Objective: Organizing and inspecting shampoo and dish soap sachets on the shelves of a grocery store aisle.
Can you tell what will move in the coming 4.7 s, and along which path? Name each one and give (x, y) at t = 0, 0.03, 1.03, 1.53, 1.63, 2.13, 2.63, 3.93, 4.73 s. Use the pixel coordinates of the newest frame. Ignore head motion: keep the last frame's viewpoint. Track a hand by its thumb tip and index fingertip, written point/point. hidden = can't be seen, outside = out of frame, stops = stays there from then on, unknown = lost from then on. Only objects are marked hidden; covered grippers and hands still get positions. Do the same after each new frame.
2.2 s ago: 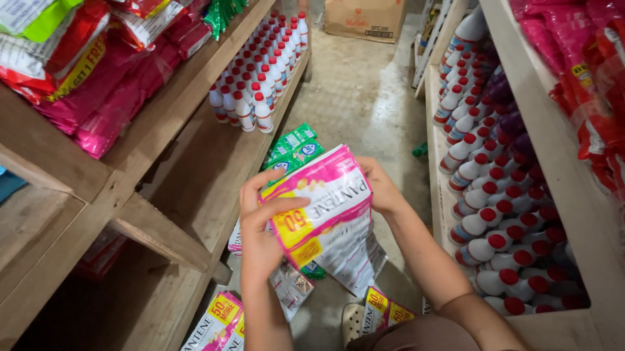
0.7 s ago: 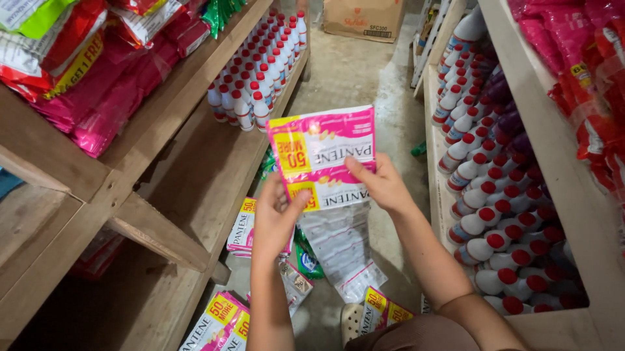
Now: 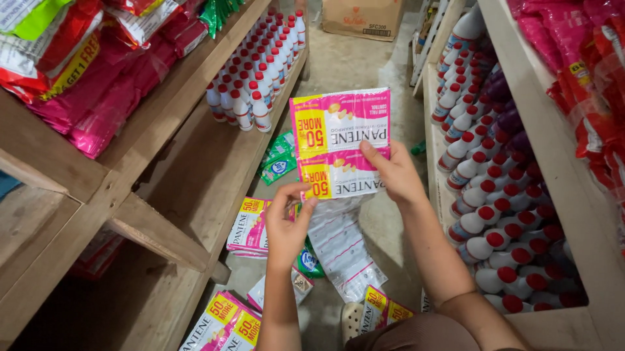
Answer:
pink and white Pantene shampoo sachet strip: (341, 161) (342, 161) (341, 187) (333, 197) (334, 203) (313, 213) (317, 195) (349, 170) (359, 171)
left hand: (313, 199)/(301, 185) (315, 199)/(306, 185) (310, 208)/(315, 194) (295, 206)/(294, 200) (290, 206)/(290, 201) (263, 205)/(261, 206) (267, 152)/(269, 154) (331, 223)/(331, 201) (327, 245)/(327, 224)
right hand: (364, 146)/(354, 142) (365, 145)/(355, 141) (363, 150)/(355, 136) (378, 178)/(344, 171) (394, 221)/(343, 184) (342, 231)/(322, 194) (337, 183)/(324, 169) (384, 137)/(372, 129) (400, 124)/(382, 113)

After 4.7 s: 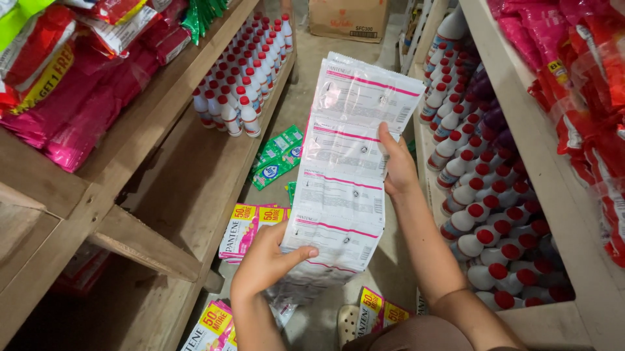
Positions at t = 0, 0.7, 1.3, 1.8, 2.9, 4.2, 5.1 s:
pink and white Pantene shampoo sachet strip: (347, 175) (334, 180) (342, 172) (329, 189) (268, 230) (282, 213) (349, 157)
left hand: (316, 252)/(316, 230) (296, 246)/(249, 187) (287, 244)/(272, 221) (280, 234)/(259, 219) (228, 207)/(206, 219) (258, 206)/(250, 201) (307, 227)/(309, 220)
right hand: (385, 126)/(368, 115) (369, 130)/(357, 122) (383, 124)/(364, 116) (358, 142)/(344, 135) (304, 219)/(277, 212) (307, 214)/(289, 196) (391, 124)/(376, 110)

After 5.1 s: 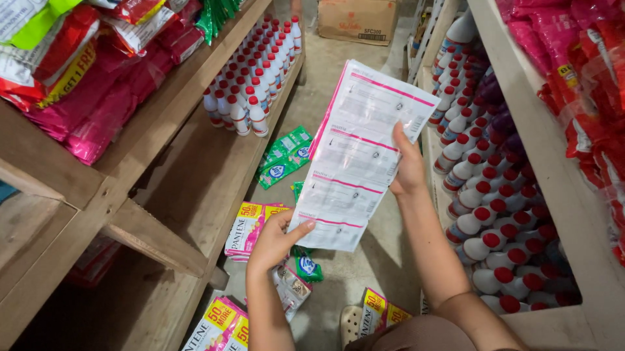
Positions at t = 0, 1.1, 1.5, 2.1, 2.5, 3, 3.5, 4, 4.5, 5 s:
pink and white Pantene shampoo sachet strip: (356, 158) (312, 167) (313, 176) (304, 185) (291, 201) (303, 217) (296, 199) (281, 192) (287, 196) (265, 203)
left hand: (313, 226)/(316, 220) (262, 203)/(293, 186) (275, 217)/(287, 168) (244, 196)/(219, 183) (270, 196)/(258, 192) (296, 214)/(282, 200) (276, 197)/(227, 173) (253, 198)/(244, 183) (249, 198)/(249, 181) (237, 208)/(227, 195)
right hand: (398, 127)/(383, 112) (340, 162)/(325, 155) (350, 157)/(321, 154) (327, 169)/(317, 164) (308, 192)/(302, 181) (303, 217)/(302, 177) (316, 181)/(312, 168) (316, 169)/(310, 156) (319, 176)/(310, 171) (296, 196)/(292, 186)

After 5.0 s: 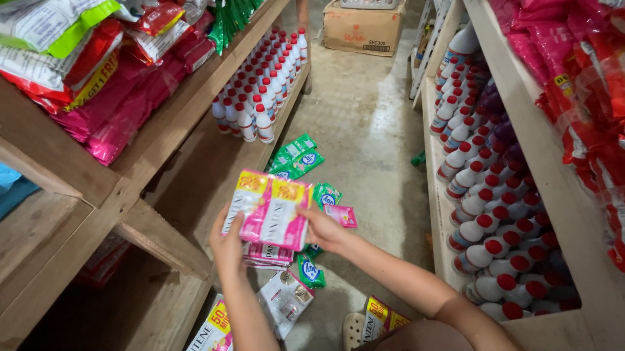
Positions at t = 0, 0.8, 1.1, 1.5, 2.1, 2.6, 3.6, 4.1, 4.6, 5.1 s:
pink and white Pantene shampoo sachet strip: (270, 210) (252, 237) (253, 236) (258, 238) (259, 238) (255, 242) stops
green Joy dish soap sachet strip: (312, 251) (312, 251) (312, 251) (312, 251) (312, 251) (312, 251) (312, 251) (311, 209) (320, 202) (313, 217)
left hand: (241, 214)/(232, 201) (238, 238)/(228, 231) (239, 240)/(227, 233) (248, 237)/(241, 226) (263, 238)/(247, 223) (277, 237)/(259, 223) (321, 262)/(314, 239) (318, 249)/(318, 240) (320, 214)/(320, 210) (293, 181)/(283, 180)
right hand: (300, 203)/(296, 193) (280, 245)/(284, 227) (283, 247)/(290, 229) (283, 246)/(285, 232) (286, 258)/(290, 233) (297, 230)/(299, 227) (340, 262)/(345, 240) (335, 245)/(340, 235) (338, 205)/(327, 205) (318, 234)/(305, 212)

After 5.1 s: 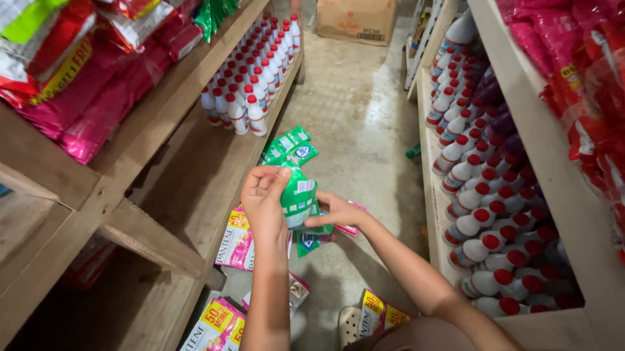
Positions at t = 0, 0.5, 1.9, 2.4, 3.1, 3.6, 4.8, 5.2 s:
green Joy dish soap sachet strip: (301, 203) (321, 185) (341, 190) (301, 187) (326, 186) (342, 181) (349, 188) (359, 186)
left hand: (285, 171)/(274, 170) (313, 197)/(310, 188) (324, 217)/(325, 207) (275, 152)/(281, 145) (307, 201)/(305, 186) (337, 223)/(326, 201) (314, 227)/(314, 208) (317, 220)/(314, 211)
right hand: (311, 225)/(298, 203) (329, 185)/(318, 180) (362, 146)/(343, 135) (316, 189)/(307, 180) (356, 145)/(322, 142) (370, 140)/(338, 129) (395, 145)/(381, 136) (409, 138)/(397, 122)

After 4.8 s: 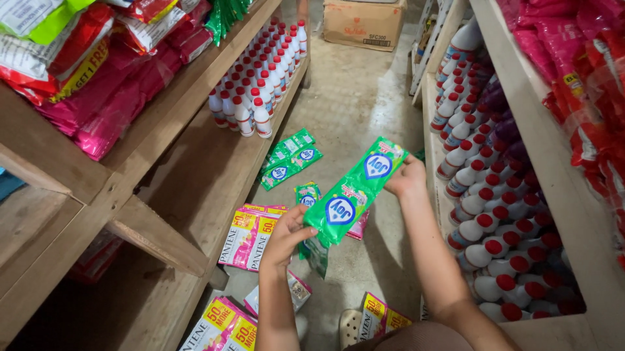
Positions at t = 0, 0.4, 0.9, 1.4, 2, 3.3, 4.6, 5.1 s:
green Joy dish soap sachet strip: (352, 197) (362, 195) (364, 196) (350, 194) (317, 210) (312, 223) stops
left hand: (316, 232)/(316, 212) (319, 225)/(317, 215) (333, 244)/(330, 221) (319, 227)/(314, 210) (308, 215)/(300, 199) (302, 204)/(294, 193) (309, 197)/(296, 183) (305, 192)/(277, 174)
right hand: (399, 151)/(385, 141) (413, 143)/(402, 128) (414, 143)/(401, 124) (400, 151)/(387, 140) (362, 169)/(357, 170) (310, 242)/(287, 185) (313, 222)/(300, 185) (321, 201)/(297, 193)

